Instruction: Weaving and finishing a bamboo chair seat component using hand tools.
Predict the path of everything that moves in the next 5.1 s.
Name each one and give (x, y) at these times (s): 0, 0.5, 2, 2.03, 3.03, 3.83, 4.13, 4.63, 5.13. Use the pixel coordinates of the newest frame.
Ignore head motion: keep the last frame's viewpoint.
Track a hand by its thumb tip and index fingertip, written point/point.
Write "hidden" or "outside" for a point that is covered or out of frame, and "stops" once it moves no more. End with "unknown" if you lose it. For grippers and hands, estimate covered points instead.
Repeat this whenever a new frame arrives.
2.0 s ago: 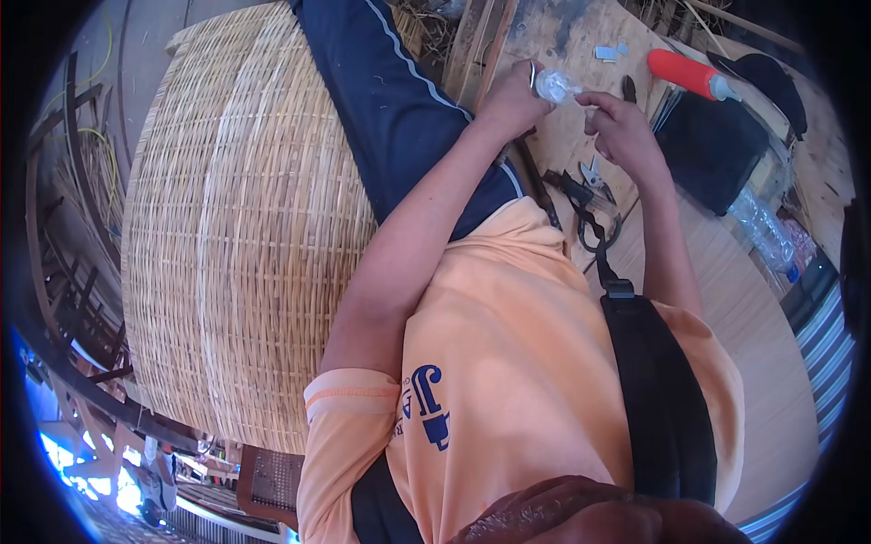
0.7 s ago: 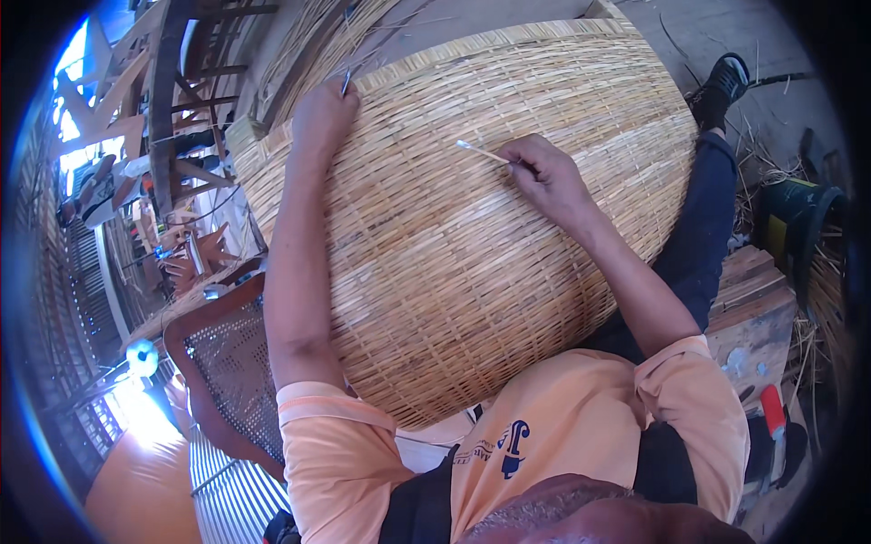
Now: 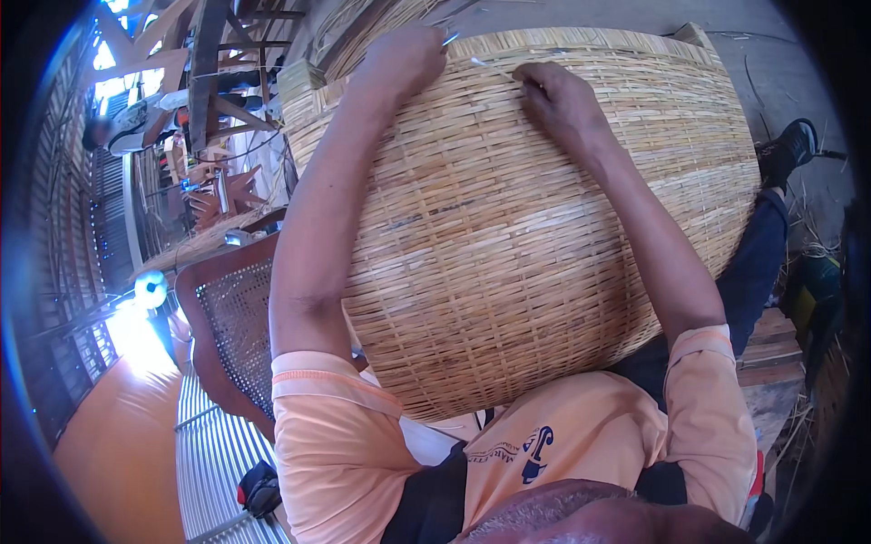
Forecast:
woven bamboo seat panel: (510, 211) (513, 209) (553, 222) (556, 222) (528, 217) (536, 251) (494, 250) (508, 237) (488, 237)
thin glue applicator stick: (494, 68) (477, 65) (736, 431) (733, 433) (722, 427) hidden hidden hidden hidden
snips with black loop handle: (669, 463) (669, 463) (669, 463) (669, 463) (674, 454) (696, 473) (708, 415) (710, 387) (436, 195)
small dark-handled knife: (448, 41) hidden hidden hidden (254, 103) (298, 97) (255, 133) (277, 105) (285, 91)
left hand: (443, 51)/(430, 52) (445, 57)/(436, 56) (408, 62)/(420, 43) (403, 60)/(410, 40) (283, 100)/(278, 108) (314, 98)/(311, 102) (277, 131)/(269, 142) (297, 108)/(297, 118) (302, 100)/(298, 109)
right hand: (529, 86)/(521, 74) (512, 79)/(501, 70) (741, 446)/(745, 443) (738, 450)/(741, 446) (671, 460)/(682, 456) (691, 468)/(699, 455) (715, 416)/(713, 394) (707, 378)/(700, 373) (413, 126)/(413, 180)

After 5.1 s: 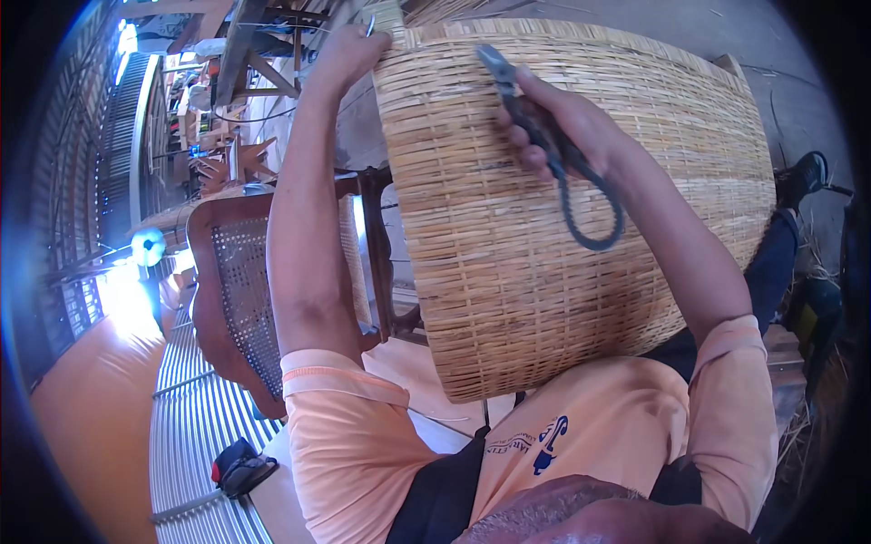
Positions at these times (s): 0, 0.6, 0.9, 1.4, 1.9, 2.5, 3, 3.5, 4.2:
woven bamboo seat panel: (565, 197) (558, 194) (553, 191) (554, 192) (603, 203) (619, 189) (611, 212) (604, 236) (568, 210)
snips with black loop handle: (542, 136) (461, 113) (457, 119) (619, 121) (745, 361) (731, 328) (743, 347) (713, 442) hidden
small dark-handled knife: (369, 26) (395, 10) hidden hidden hidden hidden (343, 104) (386, 255) (441, 411)
left hand: (388, 37)/(375, 49) (409, 19)/(392, 22) (416, 22)/(417, 18) outside (390, 49)/(373, 70) (393, 55)/(375, 69) (371, 56)/(360, 83) (376, 192)/(391, 199) (420, 368)/(441, 376)
right hand: (523, 73)/(511, 124) (432, 51)/(423, 100) (429, 55)/(419, 94) (615, 60)/(586, 104) (755, 336)/(731, 337) (734, 313)/(718, 316) (748, 327)/(730, 327) (709, 426)/(715, 424) (719, 417)/(717, 423)

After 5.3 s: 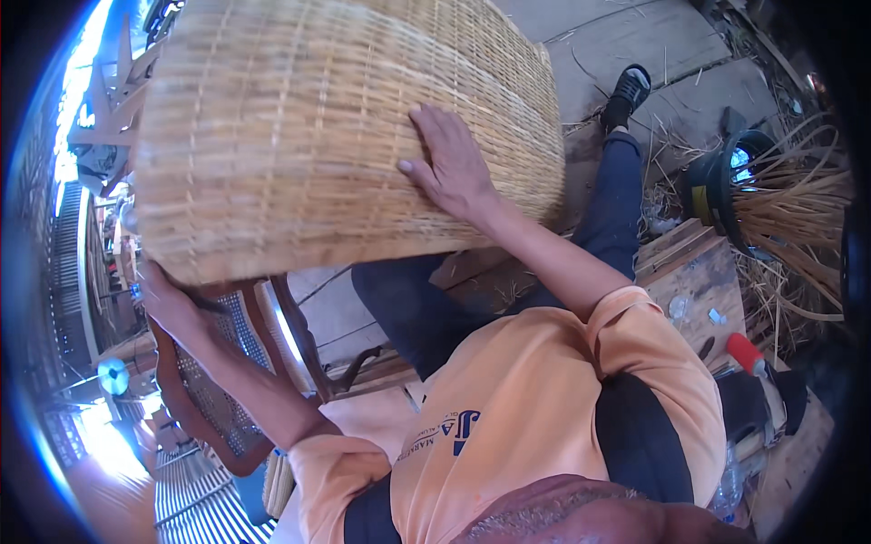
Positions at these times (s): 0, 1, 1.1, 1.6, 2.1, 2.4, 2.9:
woven bamboo seat panel: (347, 129) (432, 196) (441, 205) (450, 196) (479, 178) (482, 182) (466, 181)
small dark-handled knife: (207, 305) hidden hidden hidden (333, 300) (334, 306) (334, 311)
left hand: (139, 260)/(155, 247) (199, 272)/(211, 255) (220, 292)/(231, 272) (292, 327)/(298, 301) (282, 294)/(294, 273) stops
right hand: (404, 162)/(418, 111) (757, 220)/(737, 170) (756, 239)/(737, 187) (728, 187)/(701, 153) (681, 195)/(661, 172) (688, 186)/(684, 168) (671, 170)/(667, 157)

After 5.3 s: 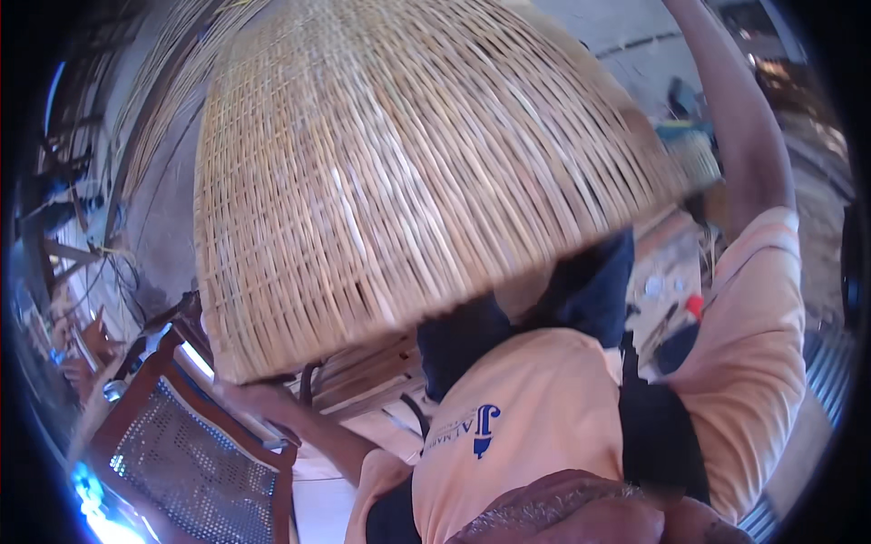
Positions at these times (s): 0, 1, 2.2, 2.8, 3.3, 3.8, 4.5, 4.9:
woven bamboo seat panel: (401, 170) (445, 233) (383, 145) (430, 154) (419, 125) (303, 85) (295, 108) (331, 74)
dark gray stone block: hidden hidden hidden hidden hidden (680, 103) (677, 104) (649, 90)
left hand: (215, 391)/(220, 362) (203, 380)/(218, 378) (187, 401)/(179, 389) (279, 305)/(255, 298) (290, 277)/(251, 282) (244, 297)/(208, 302) (255, 323)/(226, 325) (289, 262)/(246, 272)
right hand: outside (707, 92)/(700, 69) (679, 185)/(671, 167) (643, 253)/(637, 243) (643, 100)/(639, 96) (658, 94)/(668, 107) (655, 98)/(668, 111) (630, 87)/(635, 93)

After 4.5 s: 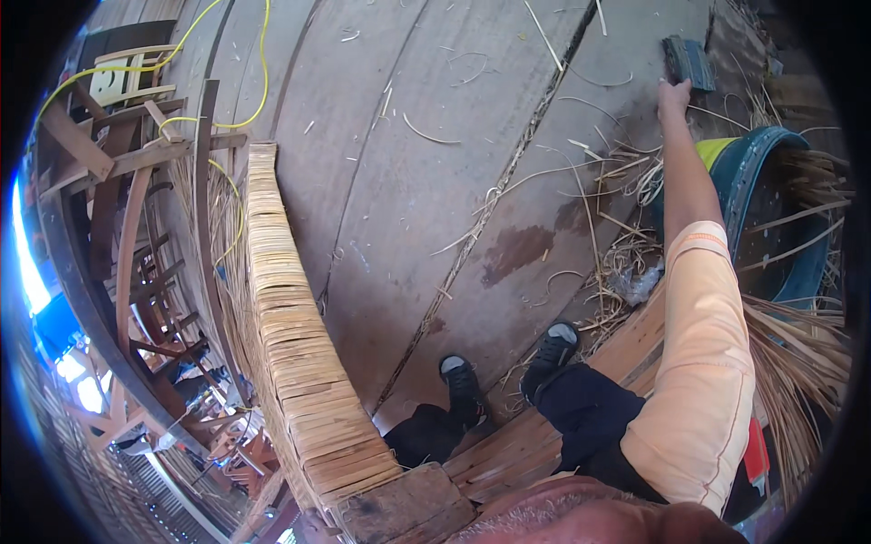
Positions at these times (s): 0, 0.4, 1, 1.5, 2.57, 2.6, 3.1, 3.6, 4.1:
woven bamboo seat panel: (302, 360) (296, 354) (327, 371) (349, 424) (352, 402) (353, 398) (348, 428) (346, 478) (348, 508)
small dark-handled knife: hidden hidden hidden hidden hidden hidden (345, 527) (359, 535) (361, 536)
dark gray stone block: (690, 64) (637, 96) (608, 120) (787, 146) (664, 440) (644, 490) (543, 542) outside outside
left hand: (325, 514)/(314, 513) (313, 511)/(303, 508) (340, 522)/(327, 509) (331, 520)/(335, 519) (300, 520)/(309, 518) (302, 517)/(311, 514) (312, 514)/(308, 501) (317, 530)/(318, 514) (321, 531)/(322, 518)
right hand: (659, 77)/(686, 80) (609, 109)/(622, 110) (593, 145)/(625, 114) (773, 179)/(793, 141) (661, 445)/(730, 415) (634, 487)/(702, 478) (563, 521)/outside (494, 534)/outside (456, 543)/outside

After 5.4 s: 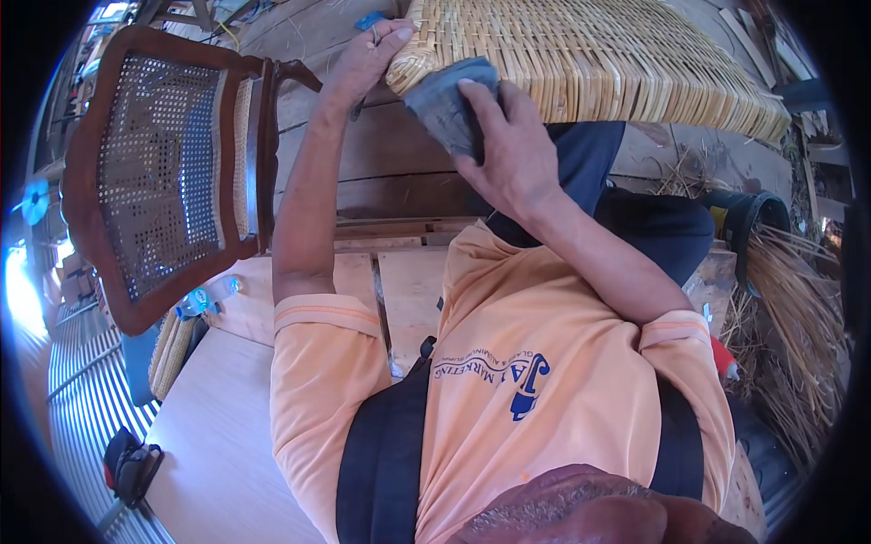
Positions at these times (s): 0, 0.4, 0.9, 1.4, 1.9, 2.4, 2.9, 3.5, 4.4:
woven bamboo seat panel: (572, 57) (571, 62) (549, 58) (538, 51) (545, 45) (544, 48) (525, 42) (613, 61) (615, 55)
small dark-handled knife: (358, 109) (359, 113) (366, 102) (366, 107) (368, 108) (367, 109) (328, 108) (528, 122) (578, 184)
dark gray stone block: (453, 106) (474, 122) (528, 111) (612, 106) (648, 98) (713, 114) (732, 158) (684, 187) (730, 240)
left hand: (406, 34)/(414, 32) (402, 34)/(412, 33) (390, 29)/(401, 28) (380, 30)/(392, 28) (371, 30)/(389, 26) (360, 31)/(376, 26) (338, 29)/(356, 30) (547, 55)/(535, 69) (581, 198)/(576, 204)
right hand: (461, 161)/(457, 100) (485, 175)/(491, 110) (520, 171)/(535, 113) (605, 155)/(631, 106) (639, 142)/(674, 106) (703, 148)/(736, 131) (718, 181)/(753, 170) (692, 183)/(698, 191) (691, 228)/(689, 223)

